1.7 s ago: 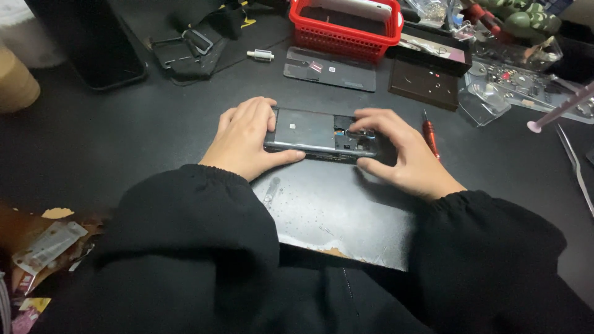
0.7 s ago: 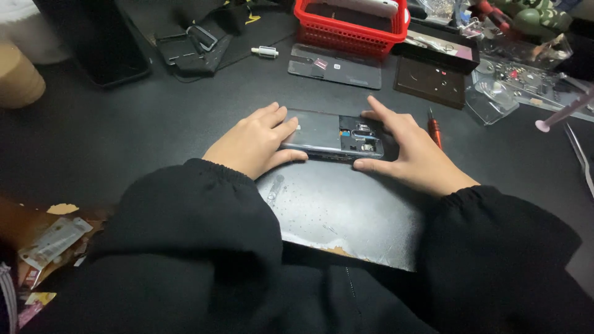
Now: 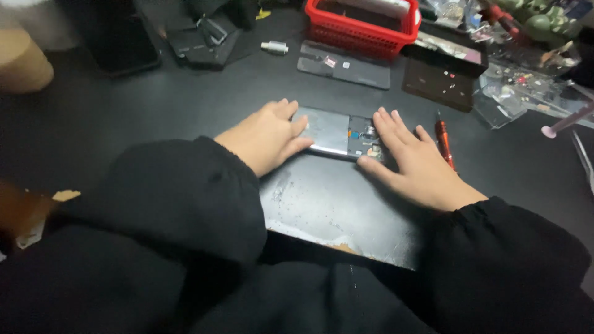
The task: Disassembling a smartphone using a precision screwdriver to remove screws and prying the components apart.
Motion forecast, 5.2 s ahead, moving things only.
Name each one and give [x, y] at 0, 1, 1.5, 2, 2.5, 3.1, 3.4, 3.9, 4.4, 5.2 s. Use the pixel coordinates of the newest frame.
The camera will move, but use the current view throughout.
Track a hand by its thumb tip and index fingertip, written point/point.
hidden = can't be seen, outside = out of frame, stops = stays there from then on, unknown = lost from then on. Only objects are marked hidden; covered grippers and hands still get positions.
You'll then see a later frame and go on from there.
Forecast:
opened smartphone: [334, 134] [330, 131] [330, 131] [332, 127] [329, 126] [331, 128] [330, 128] [326, 135] [321, 157] [339, 87]
left hand: [311, 140]/[305, 118] [282, 131]/[285, 89] [290, 142]/[278, 90] [287, 143]/[298, 116] [286, 145]/[295, 118] [288, 136]/[299, 118] [291, 137]/[295, 89] [284, 147]/[278, 107] [286, 162]/[273, 109] [293, 92]/[293, 75]
right hand: [361, 164]/[374, 117] [369, 162]/[379, 113] [368, 174]/[380, 110] [369, 159]/[369, 118] [365, 159]/[370, 120] [374, 150]/[372, 109] [368, 153]/[380, 112] [364, 169]/[375, 131] [357, 196]/[373, 145] [398, 92]/[386, 88]

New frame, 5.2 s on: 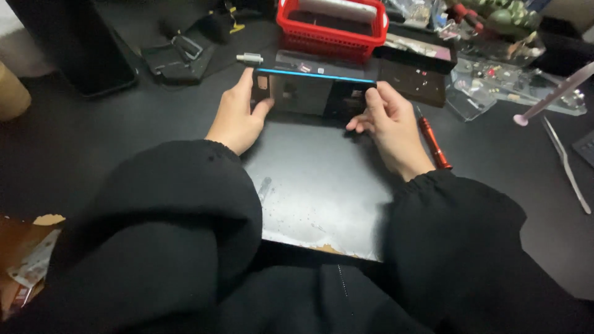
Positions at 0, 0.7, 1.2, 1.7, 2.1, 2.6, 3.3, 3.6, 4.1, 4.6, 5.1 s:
opened smartphone: [315, 92] [319, 97] [315, 100] [305, 89] [303, 85] [306, 85] [326, 110] [330, 114] [327, 118] [326, 117] [312, 84]
left hand: [270, 99]/[268, 83] [268, 77]/[280, 74] [260, 61]/[247, 93] [237, 55]/[240, 91] [231, 54]/[255, 80] [231, 60]/[256, 83] [260, 67]/[275, 98] [266, 67]/[290, 84] [288, 72]/[272, 106] [283, 70]/[277, 103] [276, 71]/[268, 87]
right hand: [371, 93]/[359, 90] [379, 88]/[382, 112] [376, 88]/[394, 118] [365, 87]/[346, 115] [365, 89]/[368, 122] [363, 95]/[357, 112] [384, 88]/[370, 102] [391, 83]/[366, 103] [388, 85]/[386, 125] [376, 88]/[360, 102] [365, 56]/[337, 50]

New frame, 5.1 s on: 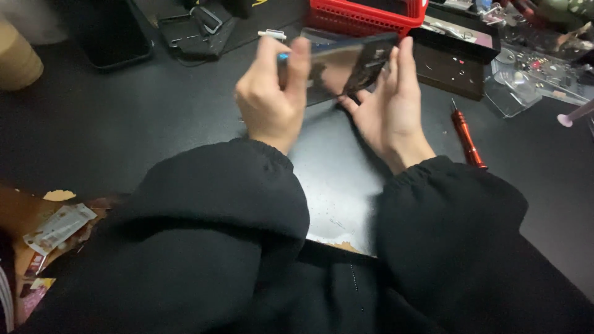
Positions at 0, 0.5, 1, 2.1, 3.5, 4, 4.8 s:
opened smartphone: [342, 71] [389, 84] [412, 111] [409, 92] [354, 147] [352, 137] [332, 96]
left hand: [305, 54]/[292, 72] [372, 100]/[361, 92] [415, 146]/[390, 136] [407, 149]/[403, 161] [324, 76]/[332, 108] [330, 78]/[340, 78] [331, 125]/[350, 78]
right hand: [405, 42]/[370, 33] [450, 50]/[418, 57] [485, 62]/[430, 64] [445, 47]/[417, 40] [337, 95]/[340, 108] [347, 85]/[350, 96] [516, 73]/[498, 69]

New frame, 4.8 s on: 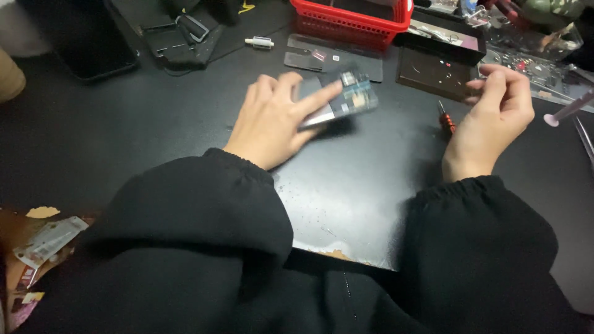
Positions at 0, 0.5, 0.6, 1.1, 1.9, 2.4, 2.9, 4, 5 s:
opened smartphone: [320, 100] [335, 129] [339, 130] [345, 133] [339, 127] [339, 127] [339, 127] [342, 128] [341, 123]
small black cover piece: hidden hidden hidden hidden hidden hidden hidden [404, 91] [391, 119]
left hand: [320, 130]/[337, 83] [347, 153]/[361, 122] [352, 154]/[368, 121] [356, 143]/[359, 124] [314, 54]/[311, 45] [313, 62]/[317, 58] [330, 25]/[331, 18] [366, 158]/[361, 125] [364, 151]/[360, 123]
right hand: [499, 74]/[482, 71] [480, 72]/[467, 70] [471, 73]/[460, 71] [417, 84]/[405, 79] [388, 88]/[381, 89] [422, 71]/[406, 72] [448, 66]/[429, 67] [409, 89]/[400, 75] [395, 120]/[395, 113]

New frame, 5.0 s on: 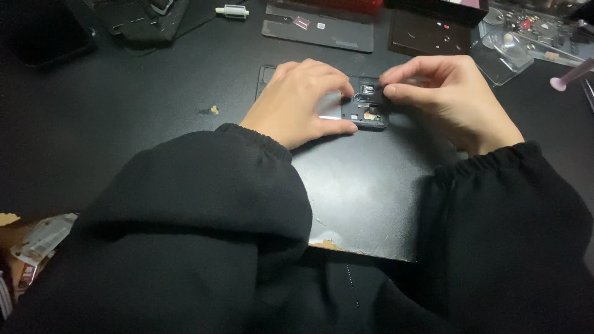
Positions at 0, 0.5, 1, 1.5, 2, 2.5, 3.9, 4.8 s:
opened smartphone: [327, 102] [328, 102] [327, 102] [327, 103] [327, 103] [327, 101] [317, 90] [325, 93]
small black cover piece: [381, 95] [375, 110] [373, 111] [373, 112] [372, 114] [373, 114] hidden [367, 102]
left hand: [354, 132]/[348, 101] [356, 130]/[353, 104] [355, 131]/[353, 104] [355, 130]/[353, 105] [356, 131]/[353, 104] [355, 132]/[352, 105] [343, 112]/[366, 100] [307, 27]/[307, 14]
right hand: [386, 95]/[386, 87] [377, 107]/[375, 102] [377, 108]/[375, 103] [376, 109]/[374, 104] [373, 116]/[371, 104] [376, 114]/[399, 78] [465, 37]/[451, 59] [552, 73]/[531, 87]

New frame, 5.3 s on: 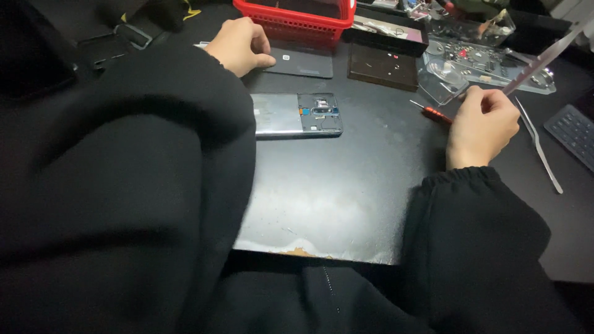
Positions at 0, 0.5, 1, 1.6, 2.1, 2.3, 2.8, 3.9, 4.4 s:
small silver metal shield: hidden [262, 51] [286, 68] [325, 95] [323, 102] stops
left hand: [275, 60]/[268, 56] [274, 57]/[258, 53] [299, 44]/[285, 49] [319, 83]/[324, 67] [312, 91]/[309, 73] [314, 93]/[310, 76] [316, 104]/[312, 82] [321, 103]/[314, 93] [328, 108]/[316, 100]
right hand: [476, 93]/[464, 104] [455, 77]/[445, 93] [386, 70]/[385, 86] [328, 94]/[332, 89] [326, 97]/[330, 98] [327, 98]/[329, 102] [330, 99]/[329, 97] [462, 59]/[466, 70] [460, 117]/[464, 120]

